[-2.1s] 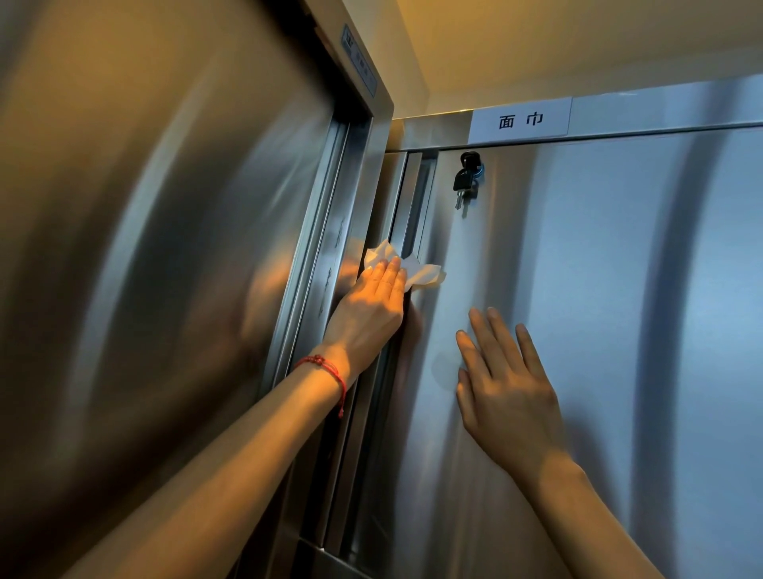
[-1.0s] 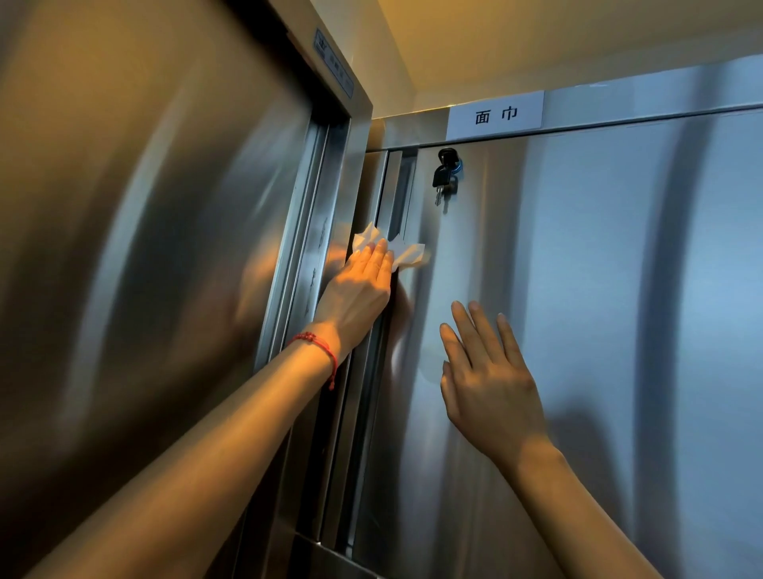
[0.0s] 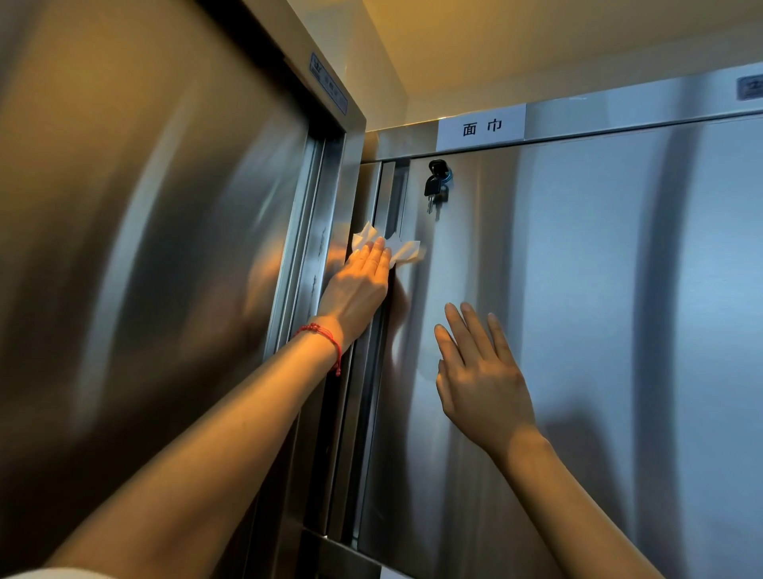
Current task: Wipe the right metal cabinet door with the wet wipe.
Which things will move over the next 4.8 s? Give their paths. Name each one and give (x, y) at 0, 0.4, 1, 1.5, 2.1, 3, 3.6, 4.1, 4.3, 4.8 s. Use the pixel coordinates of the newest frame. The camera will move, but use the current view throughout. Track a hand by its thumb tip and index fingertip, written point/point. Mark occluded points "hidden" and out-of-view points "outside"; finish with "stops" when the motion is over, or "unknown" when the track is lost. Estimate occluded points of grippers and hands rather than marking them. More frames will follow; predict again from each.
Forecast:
white wet wipe: (387, 245) (388, 247) (389, 240) (389, 236) (392, 215) (393, 200) (396, 175) (396, 177) (396, 175) (394, 190)
left hand: (371, 269)/(391, 234) (372, 270)/(393, 235) (376, 262)/(396, 231) (377, 257)/(396, 225) (381, 237)/(399, 204) (381, 224)/(400, 190) (384, 201)/(403, 166) (379, 204)/(401, 168) (379, 202)/(402, 165) (378, 218)/(399, 181)

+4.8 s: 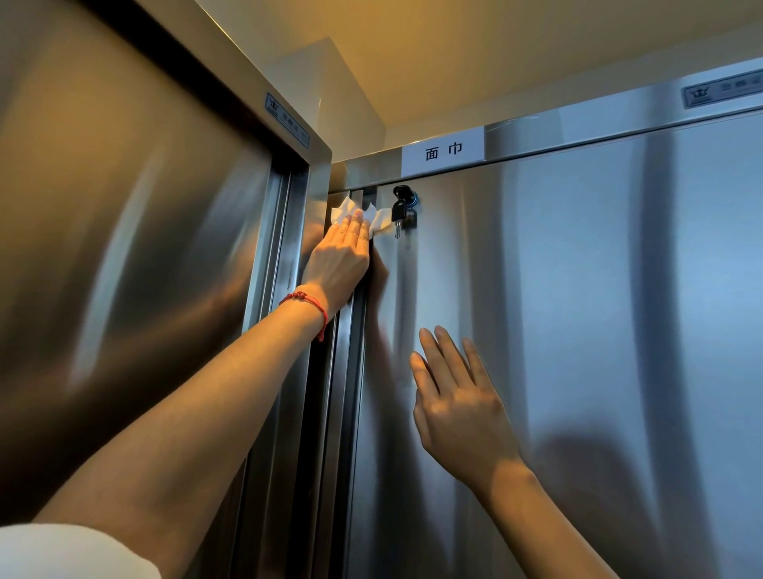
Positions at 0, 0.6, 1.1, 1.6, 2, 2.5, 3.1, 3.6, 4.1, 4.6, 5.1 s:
white wet wipe: (364, 217) (361, 249) (357, 293) (358, 312) (358, 321) (358, 327) (357, 329) (356, 340) (355, 346) (354, 353) (354, 353)
left hand: (349, 246)/(368, 208) (349, 275)/(366, 239) (348, 322)/(366, 288) (342, 339)/(361, 306) (340, 357)/(358, 324) (335, 368)/(357, 335) (338, 369)/(359, 337) (340, 376)/(359, 343) (340, 386)/(358, 352) stops

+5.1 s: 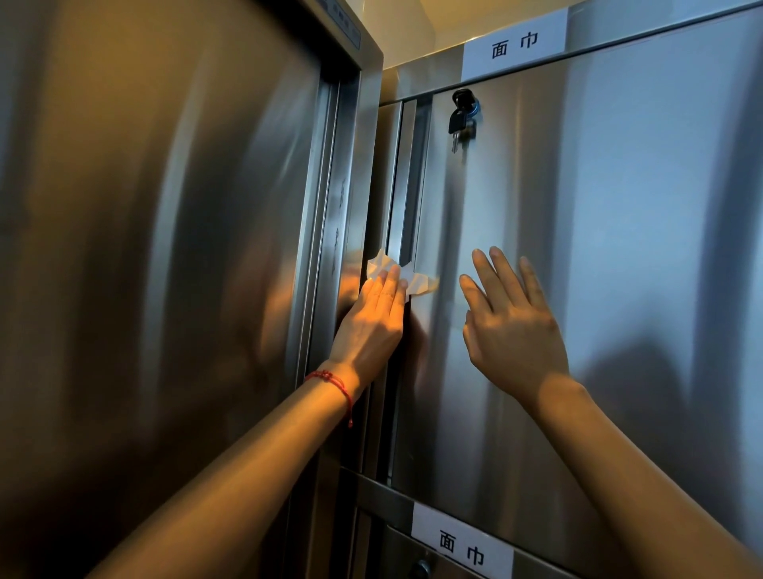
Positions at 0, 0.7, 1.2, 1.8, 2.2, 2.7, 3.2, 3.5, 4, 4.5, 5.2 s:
white wet wipe: (402, 276) (399, 287) (398, 305) (397, 320) (395, 330) (393, 340) (393, 348) (393, 342) (395, 324) (400, 283) (401, 262)
left hand: (389, 310)/(406, 279) (390, 324)/(407, 295) (387, 342)/(405, 311) (381, 351)/(400, 324) (380, 366)/(399, 337) (380, 374)/(397, 346) (380, 384)/(398, 356) (379, 380)/(396, 349) (384, 360)/(402, 330) (389, 318)/(406, 286) (391, 293)/(405, 259)

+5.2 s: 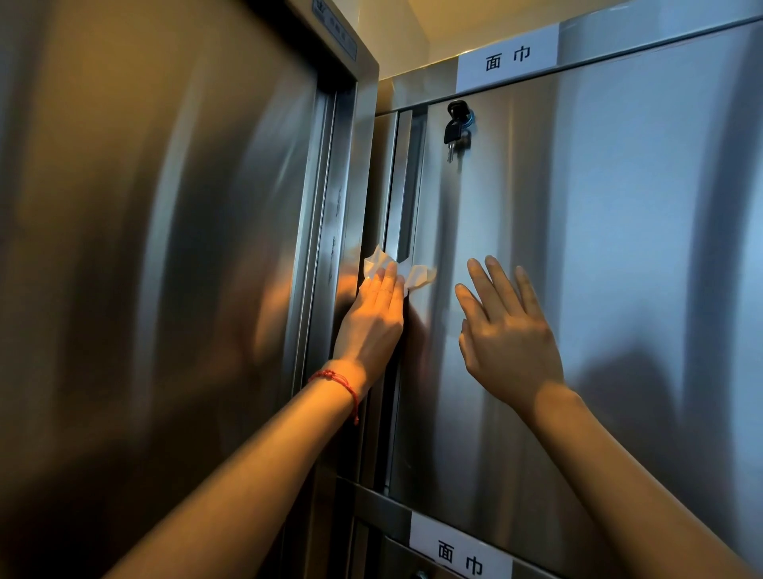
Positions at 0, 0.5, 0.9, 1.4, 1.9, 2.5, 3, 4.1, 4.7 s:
white wet wipe: (398, 270) (397, 296) (394, 318) (391, 341) (389, 360) (387, 386) (384, 407) (383, 423) (385, 409)
left hand: (388, 301)/(402, 267) (386, 338)/(405, 305) (386, 358)/(405, 327) (386, 382)/(403, 350) (382, 400)/(398, 369) (369, 418)/(387, 393) (359, 436)/(380, 415) (362, 450)/(374, 426) (367, 436)/(376, 411)

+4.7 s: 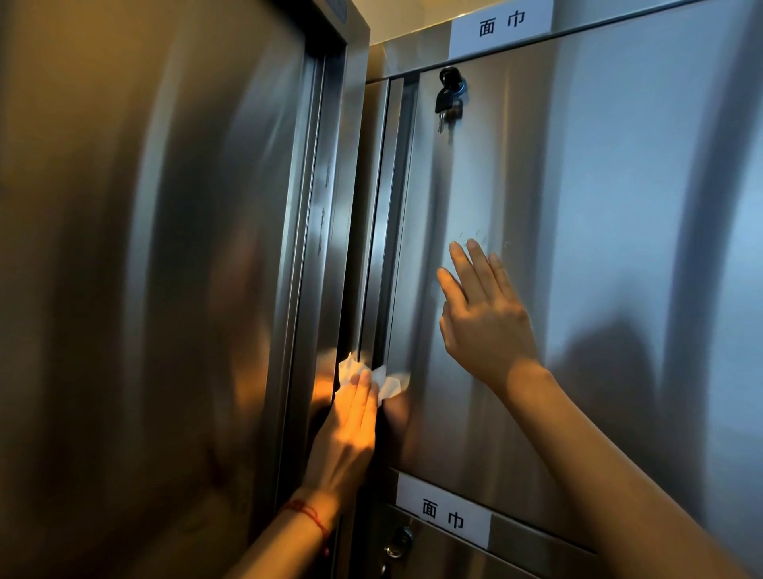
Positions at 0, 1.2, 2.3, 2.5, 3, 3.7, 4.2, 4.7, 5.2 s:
white wet wipe: (373, 378) (384, 270) (392, 191) (394, 180) (395, 158) (400, 129) (400, 119) (396, 144) (394, 180)
left hand: (356, 403)/(365, 381) (376, 296)/(388, 259) (382, 218)/(397, 178) (384, 207)/(400, 166) (385, 187)/(402, 144) (390, 157)/(405, 113) (389, 148)/(405, 103) (388, 172)/(404, 130) (381, 209)/(400, 167)

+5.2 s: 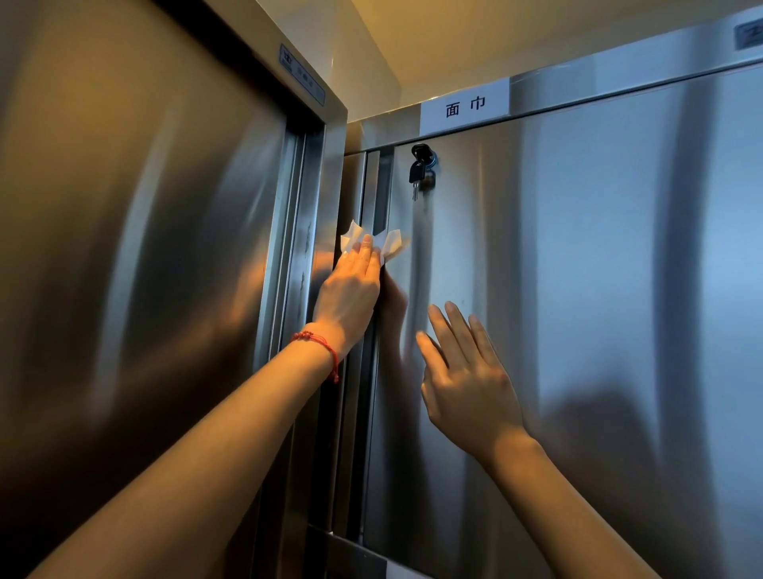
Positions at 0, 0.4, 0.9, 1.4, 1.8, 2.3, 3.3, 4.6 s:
white wet wipe: (373, 242) (371, 273) (369, 312) (372, 331) (375, 385) (396, 482) outside outside
left hand: (362, 271)/(379, 231) (362, 300)/(376, 263) (340, 367)/(360, 328) (352, 380)/(372, 342) (352, 414)/(374, 390) (379, 532)/(390, 491) outside outside
right hand: (429, 373)/(431, 334) (430, 371)/(431, 333) (431, 372)/(431, 334) (438, 380)/(433, 347) (437, 421)/(432, 383) (466, 540)/(458, 479) outside outside

